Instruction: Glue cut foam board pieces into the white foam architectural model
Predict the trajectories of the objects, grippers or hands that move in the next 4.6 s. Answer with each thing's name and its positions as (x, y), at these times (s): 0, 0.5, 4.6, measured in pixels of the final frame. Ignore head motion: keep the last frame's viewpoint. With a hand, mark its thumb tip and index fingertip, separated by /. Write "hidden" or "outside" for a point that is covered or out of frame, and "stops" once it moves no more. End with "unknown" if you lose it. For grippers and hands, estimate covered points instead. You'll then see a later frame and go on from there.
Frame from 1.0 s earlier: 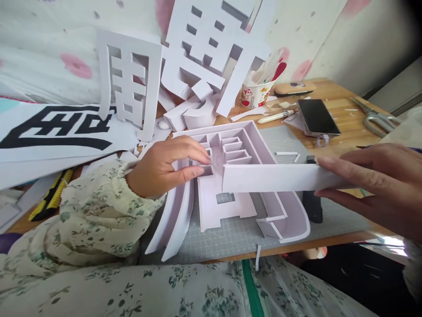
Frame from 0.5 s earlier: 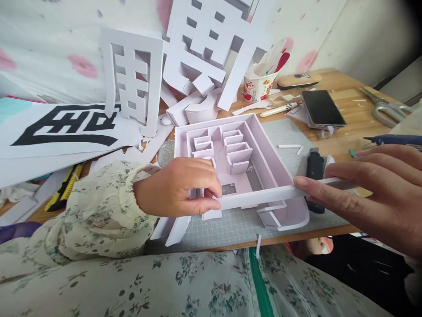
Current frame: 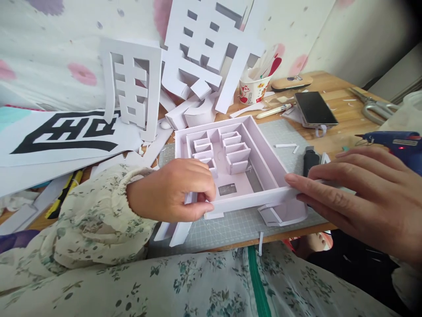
long white foam strip: (270, 196) (272, 198) (273, 234)
left hand: (212, 202)/(209, 211) (216, 215)/(214, 209) (252, 165)/(244, 171)

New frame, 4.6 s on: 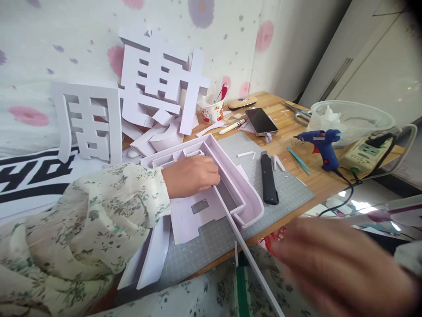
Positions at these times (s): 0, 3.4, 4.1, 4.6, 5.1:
long white foam strip: (243, 242) (241, 255) (252, 184) (266, 135) (285, 138)
black utility knife: (268, 179) hidden (317, 161) hidden hidden
left hand: (215, 180)/(211, 187) (207, 180)/(210, 182) (207, 193)/(215, 192) (249, 142)/(239, 148) (276, 147)/(269, 155)

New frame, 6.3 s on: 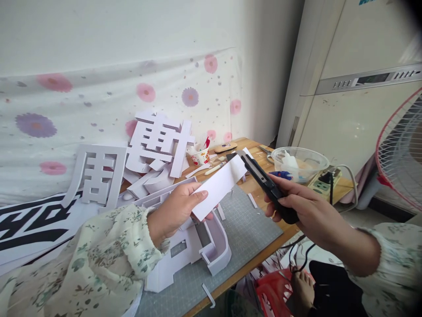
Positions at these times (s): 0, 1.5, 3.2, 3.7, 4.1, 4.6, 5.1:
long white foam strip: (222, 183) (222, 181) (207, 169) (223, 174) (225, 174) (226, 174) (219, 173)
black utility knife: (269, 187) (240, 195) (259, 196) (240, 189) (241, 191) (241, 193) (241, 197)
left hand: (212, 192)/(214, 194) (211, 188)/(211, 196) (195, 179)/(198, 179) (213, 186)/(211, 191) (215, 185)/(215, 192) (215, 186)/(218, 187) (206, 183)/(209, 183)
right hand: (278, 200)/(261, 175) (259, 215)/(242, 189) (272, 209)/(254, 186) (263, 210)/(244, 184) (265, 213)/(244, 187) (267, 219)/(243, 190) (267, 224)/(244, 198)

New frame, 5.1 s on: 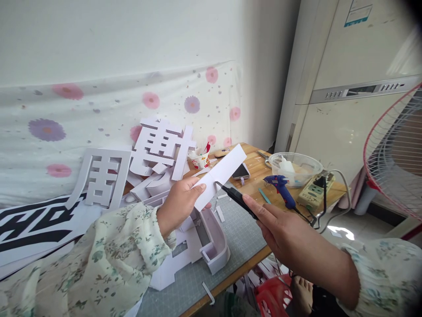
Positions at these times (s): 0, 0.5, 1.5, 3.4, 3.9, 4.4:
long white foam strip: (220, 176) (205, 160) (235, 207) (221, 190) stops
small white foam piece: hidden hidden (204, 221) (171, 219) (164, 206) (166, 202)
black utility knife: (240, 199) (242, 204) (209, 206) stops
blue hot glue gun: (280, 187) (280, 187) (280, 187) hidden (270, 177) (256, 191)
left hand: (207, 184)/(210, 185) (195, 174)/(198, 174) (203, 213)/(215, 209) (167, 218)/(168, 215) (158, 208)/(156, 212) (160, 206)/(158, 208)
right hand: (264, 223)/(243, 199) (264, 223)/(244, 204) (236, 233)/(221, 204) unknown

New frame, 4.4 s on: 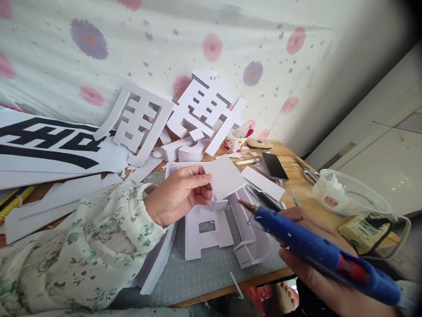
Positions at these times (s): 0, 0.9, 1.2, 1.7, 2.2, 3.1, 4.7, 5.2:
small white foam piece: (224, 177) (225, 179) (225, 179) (226, 185) (230, 202) (230, 209) (224, 192) (222, 187)
blue hot glue gun: (324, 205) (293, 247) (304, 244) (328, 248) (329, 228) (324, 229) (325, 255) (333, 237)
left hand: (215, 178)/(212, 180) (215, 179)/(211, 182) (216, 179)/(212, 182) (218, 182)/(219, 182) (225, 195)/(225, 193) (226, 200)/(226, 196) (220, 188)/(221, 183) (216, 183)/(218, 177)

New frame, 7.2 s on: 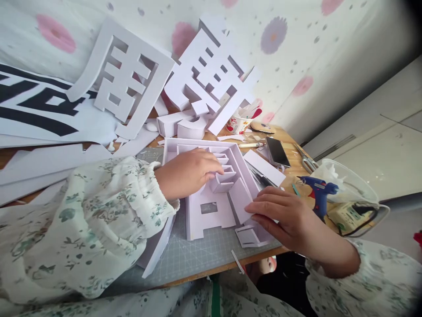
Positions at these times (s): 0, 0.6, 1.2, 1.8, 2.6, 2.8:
left hand: (215, 174)/(225, 178) (213, 178)/(222, 186) (214, 178)/(222, 184) (210, 180)/(226, 185) stops
right hand: (257, 217)/(245, 215) (247, 219)/(238, 218) (240, 226)/(243, 229) (242, 229)/(236, 224) (248, 210)/(242, 203) (242, 205)/(239, 202)

